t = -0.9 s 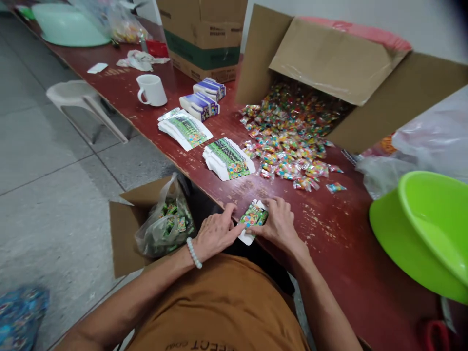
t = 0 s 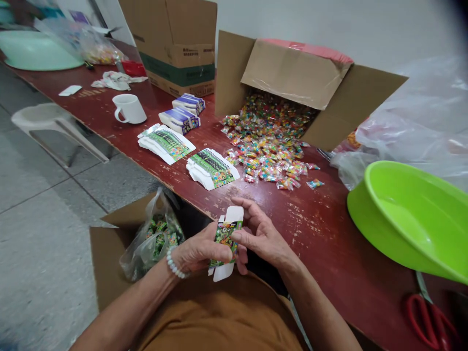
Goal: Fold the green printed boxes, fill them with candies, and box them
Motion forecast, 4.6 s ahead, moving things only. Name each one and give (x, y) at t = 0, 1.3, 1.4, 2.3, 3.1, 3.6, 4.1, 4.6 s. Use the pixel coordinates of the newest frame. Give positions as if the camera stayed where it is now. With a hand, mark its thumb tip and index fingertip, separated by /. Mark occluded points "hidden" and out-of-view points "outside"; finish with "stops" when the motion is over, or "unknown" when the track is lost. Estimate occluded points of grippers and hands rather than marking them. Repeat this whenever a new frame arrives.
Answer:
green printed candy box: (226, 240) (229, 235) (226, 241) (232, 219) (230, 232) (231, 231) (235, 231) (237, 234)
left hand: (232, 259)/(245, 253) (235, 239)/(240, 252) (237, 234)/(240, 252) (235, 220)/(223, 197) (235, 217)/(227, 205) (232, 203)/(249, 214) (236, 210)/(252, 225) (241, 211)/(252, 213)
right hand: (233, 235)/(232, 202) (241, 235)/(238, 235) (239, 237)/(238, 234) (240, 207)/(239, 201) (238, 215)/(242, 216) (238, 213)/(235, 212) (240, 211)/(242, 215) (244, 216)/(249, 223)

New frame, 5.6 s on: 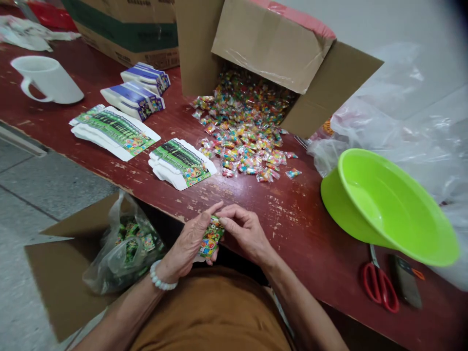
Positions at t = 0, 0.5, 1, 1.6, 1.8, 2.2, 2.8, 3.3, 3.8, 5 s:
green printed candy box: (211, 239) (208, 250) (203, 248) (197, 245) (195, 246) (199, 253) (199, 251) (184, 251) hidden hidden
small clear packet of colorful candies: (293, 174) (285, 169) (286, 173) (202, 226) hidden hidden hidden hidden hidden hidden
left hand: (210, 211)/(219, 203) (211, 234)/(214, 229) unknown
right hand: (221, 218)/(218, 221) (279, 172)/(278, 165) (284, 172)/(287, 169) (212, 228)/(209, 226) (217, 219)/(214, 212) (211, 232)/(208, 233) (210, 233)/(208, 236) (185, 268)/(179, 229) (193, 244)/(194, 214) (204, 172)/(208, 166)

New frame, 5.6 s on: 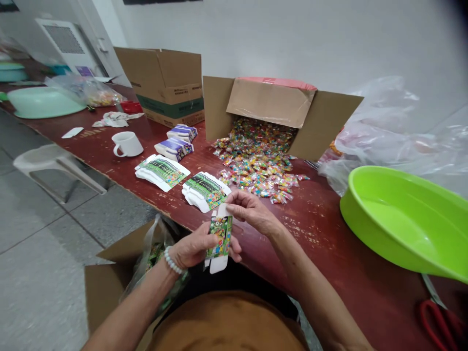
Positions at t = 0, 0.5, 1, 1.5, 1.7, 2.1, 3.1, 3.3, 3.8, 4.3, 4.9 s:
green printed candy box: (219, 237) (226, 243) (229, 234) (229, 240) (230, 243) (229, 255) (238, 227) (235, 228) (234, 241) stops
left hand: (217, 238)/(236, 236) (221, 258)/(242, 242) (228, 240)/(246, 231) (232, 246)/(235, 259) (233, 251)/(238, 261) (235, 249)/(242, 266) (242, 230)/(236, 214) (237, 230)/(223, 205) (235, 226)/(236, 224) (235, 226)/(231, 215) (232, 216)/(247, 227)
right hand: (228, 206)/(230, 206) (237, 209)/(232, 206) (233, 227)/(233, 218) (240, 230)/(236, 230) (244, 234)/(239, 236) (242, 242)/(245, 243) (243, 218)/(243, 223) (242, 219)/(245, 206) (241, 219)/(244, 219) (239, 222)/(240, 216) (239, 226)/(238, 224)

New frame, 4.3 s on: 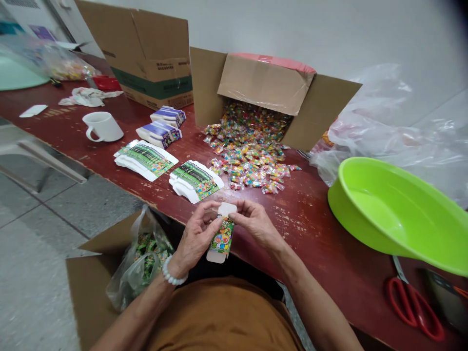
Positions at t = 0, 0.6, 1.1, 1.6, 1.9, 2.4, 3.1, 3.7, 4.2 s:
green printed candy box: (222, 236) (222, 235) (222, 237) (207, 268) (191, 266) (217, 243) (216, 244) (213, 244) (209, 244)
small clear packet of colorful candies: hidden hidden hidden (269, 183) (272, 183) (225, 218) hidden hidden hidden
left hand: (224, 219)/(220, 207) (221, 208)/(237, 218) (224, 211)/(232, 211) (209, 263)/(210, 252) (197, 268)/(200, 263) (222, 247)/(226, 227) (219, 219)/(228, 226) (214, 213)/(230, 213) (216, 218)/(228, 214)
right hand: (228, 215)/(229, 208) (228, 218)/(227, 216) (228, 223)/(224, 222) (267, 186)/(267, 181) (268, 185)/(266, 180) (228, 219)/(226, 215) (224, 227)/(222, 227) (221, 225)/(224, 230) (217, 234)/(215, 233)

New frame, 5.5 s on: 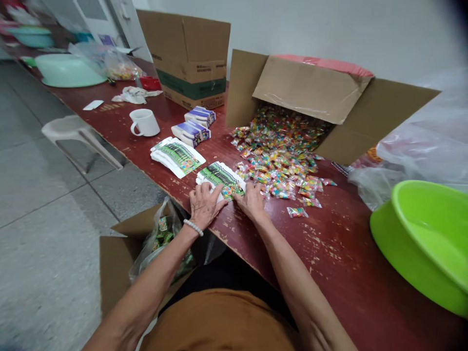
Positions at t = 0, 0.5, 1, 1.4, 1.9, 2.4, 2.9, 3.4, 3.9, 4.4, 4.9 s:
green printed candy box: (231, 192) (239, 223) (258, 253) (255, 233) (258, 240) (254, 250) (255, 247) (255, 246) (254, 265) (217, 260) (248, 252)
small clear packet of colorful candies: (297, 212) (297, 212) (297, 212) (297, 212) (297, 212) (297, 212) (297, 212) (297, 212) (297, 211) (276, 222) hidden
left hand: (227, 200)/(221, 186) (241, 217)/(241, 205) (253, 263)/(262, 255) (263, 237)/(258, 233) (252, 228)/(246, 213) (252, 229)/(245, 215) (246, 213)/(260, 242) (249, 218)/(261, 229) (251, 256)/(250, 245) (216, 268)/(220, 262) (254, 258)/(252, 243)
right hand: (235, 194)/(245, 187) (254, 200)/(256, 202) (263, 217)/(254, 211) (257, 221)/(254, 229) (264, 218)/(260, 218) (259, 224)/(257, 226) (254, 225)/(255, 225) (256, 229)/(252, 233) (297, 212)/(298, 205) (274, 227)/(279, 223) (259, 243)/(254, 223)

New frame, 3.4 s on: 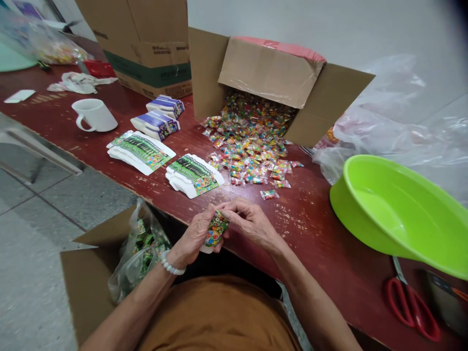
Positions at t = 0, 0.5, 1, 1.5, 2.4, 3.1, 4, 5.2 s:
green printed candy box: (215, 231) (216, 250) (181, 252) (212, 237) (213, 244) (212, 241) hidden hidden
small clear packet of colorful candies: (269, 194) (267, 194) (244, 206) hidden hidden hidden hidden hidden
left hand: (216, 206)/(232, 215) (220, 241)/(221, 232) (187, 261)/(192, 254) (223, 243)/(222, 230) (215, 215)/(228, 224) (208, 212)/(227, 209) (133, 214)/(130, 209) (197, 192)/(192, 191)
right hand: (221, 216)/(219, 220) (267, 195)/(268, 188) (243, 211)/(248, 207) (226, 229)/(220, 211) (221, 222)/(217, 222) (217, 222)/(222, 226) (207, 241)/(213, 208) (215, 182)/(216, 181)

